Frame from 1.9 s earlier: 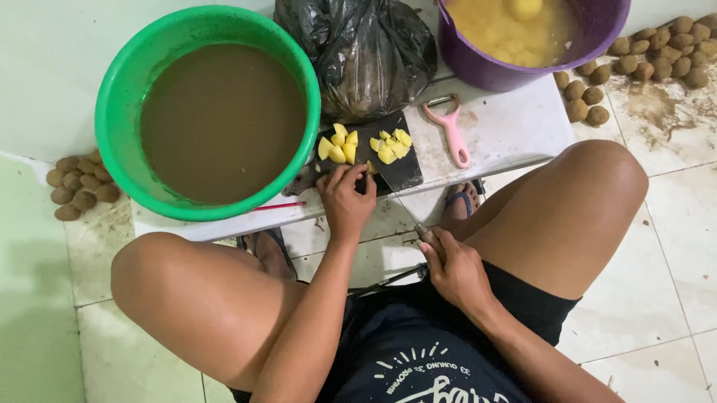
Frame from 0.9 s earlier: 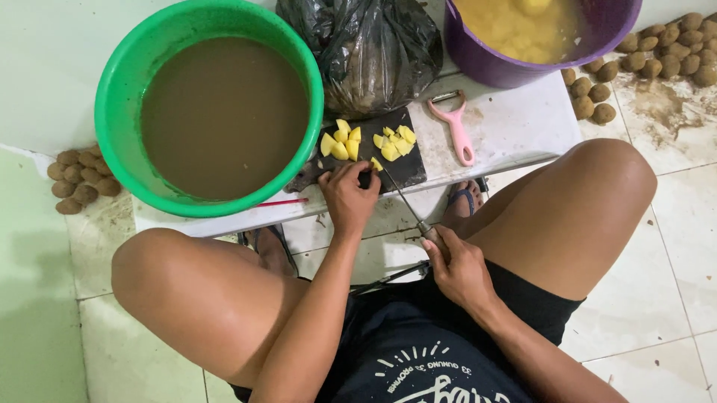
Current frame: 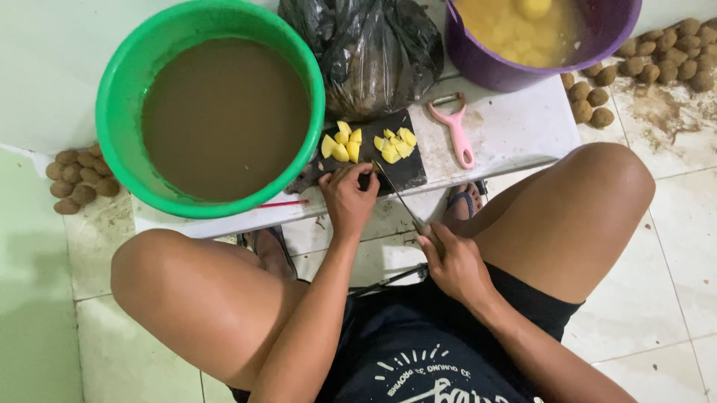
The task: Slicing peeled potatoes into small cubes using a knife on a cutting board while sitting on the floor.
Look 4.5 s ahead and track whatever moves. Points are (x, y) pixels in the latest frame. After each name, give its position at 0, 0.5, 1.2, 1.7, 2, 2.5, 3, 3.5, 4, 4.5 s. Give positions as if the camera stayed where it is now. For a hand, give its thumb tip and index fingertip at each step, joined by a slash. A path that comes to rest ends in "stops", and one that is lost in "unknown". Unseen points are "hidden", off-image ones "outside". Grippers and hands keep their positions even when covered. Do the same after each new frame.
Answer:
right hand: (421, 237)/(428, 227) (430, 248)/(434, 235) (420, 242)/(430, 228) (431, 250)/(438, 237) (428, 250)/(435, 236) (426, 248)/(434, 234) (419, 239)/(426, 225) (430, 252)/(435, 239) (426, 249)/(434, 236) (422, 250)/(432, 231)

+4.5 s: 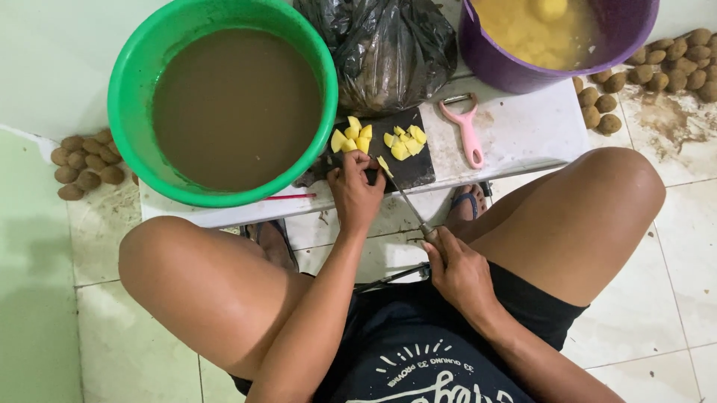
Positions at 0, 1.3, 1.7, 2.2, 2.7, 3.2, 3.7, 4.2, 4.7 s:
knife: (419, 217) (419, 216) (420, 216) (420, 216) (417, 213) (424, 221) (427, 216) (476, 195) (466, 200)
left hand: (381, 173)/(370, 162) (379, 171)/(370, 160) (379, 171)/(370, 159) (378, 171)/(372, 159) (379, 170)/(372, 159) (380, 169)/(373, 159) (367, 172)/(372, 166) (436, 181)/(435, 159) (382, 167)/(371, 132)
right hand: (426, 244)/(437, 226) (432, 242)/(439, 225) (431, 244)/(440, 226) (430, 243)/(439, 226) (424, 237)/(435, 224) (436, 248)/(443, 235) (437, 242)/(444, 225) (491, 229)/(498, 200) (479, 233)/(486, 207)

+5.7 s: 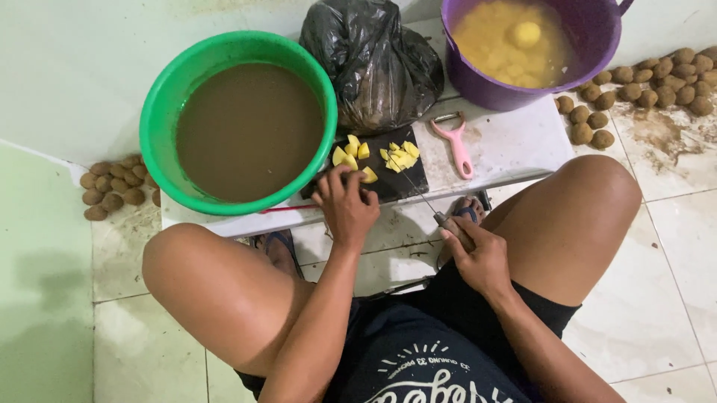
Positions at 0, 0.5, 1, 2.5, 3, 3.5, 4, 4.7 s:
knife: (432, 209) (425, 215) (423, 213) (409, 217) (404, 220) (404, 222) stops
right hand: (446, 235)/(453, 220) (436, 238)/(443, 223) (432, 237)/(439, 222) (419, 240)/(425, 232) (413, 243)/(422, 231) (414, 246)/(423, 230) (418, 257)/(427, 239) (415, 252)/(424, 237)

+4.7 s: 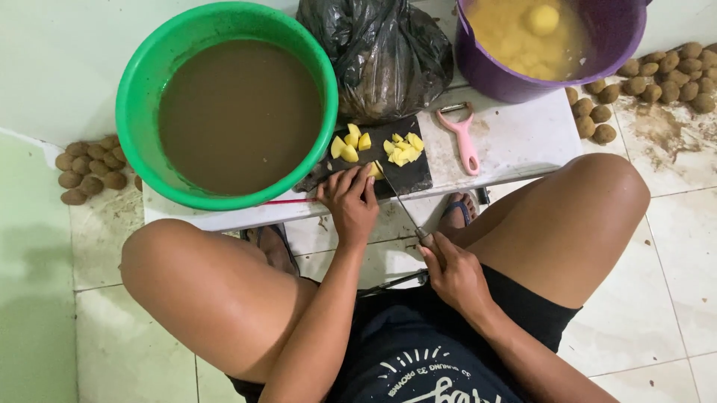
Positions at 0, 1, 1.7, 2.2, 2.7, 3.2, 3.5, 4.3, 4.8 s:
knife: (413, 222) (415, 224) (414, 225) (413, 226) (410, 220) (415, 227) (427, 233) (411, 224) (405, 216)
right hand: (423, 249)/(432, 233) (427, 251)/(434, 234) (423, 254)/(433, 236) (421, 255)/(433, 235) (419, 249)/(429, 230) (423, 253)/(433, 235) (440, 265)/(446, 254) (420, 253)/(430, 232) (410, 240)/(420, 221)

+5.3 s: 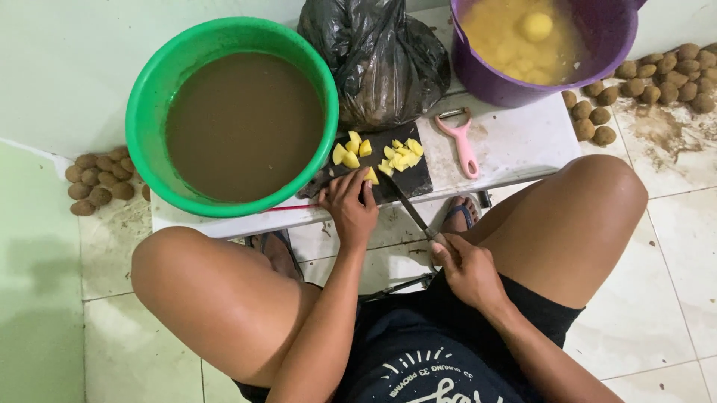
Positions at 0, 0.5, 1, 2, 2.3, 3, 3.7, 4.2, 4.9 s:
left hand: (369, 180)/(368, 167) (382, 179)/(366, 167) (401, 182)/(403, 164) (374, 186)/(372, 175) (376, 184)/(372, 182) (377, 184)/(371, 186) (371, 188)/(373, 183) (372, 183)/(373, 181) (373, 182)/(373, 181)
right hand: (435, 250)/(440, 243) (440, 245)/(443, 238) (445, 247)/(458, 229) (432, 248)/(440, 236) (427, 253)/(435, 236) (425, 250)/(434, 232) (426, 250)/(435, 229) (424, 244)/(432, 225) (456, 245)/(449, 246)

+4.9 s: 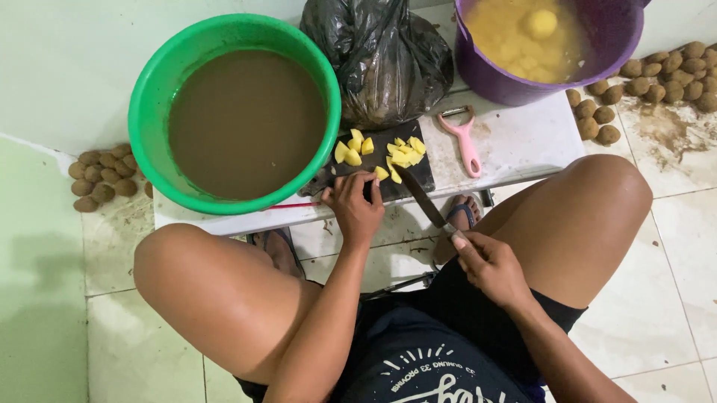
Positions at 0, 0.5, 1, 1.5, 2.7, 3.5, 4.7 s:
knife: (440, 222) (427, 228) (421, 221) (419, 221) (447, 216) (474, 223) (420, 224)
left hand: (376, 178)/(376, 178) (376, 178)/(376, 176) (376, 180)/(375, 175) (374, 182)/(374, 175) (380, 182)/(380, 177) (398, 183)/(388, 153) (374, 179)/(373, 175)
right hand: (459, 242)/(451, 242) (440, 251)/(445, 236) (434, 247)/(439, 229) (430, 246)/(436, 226) (462, 242)/(466, 225) (486, 249)/(494, 227) (433, 251)/(440, 235)

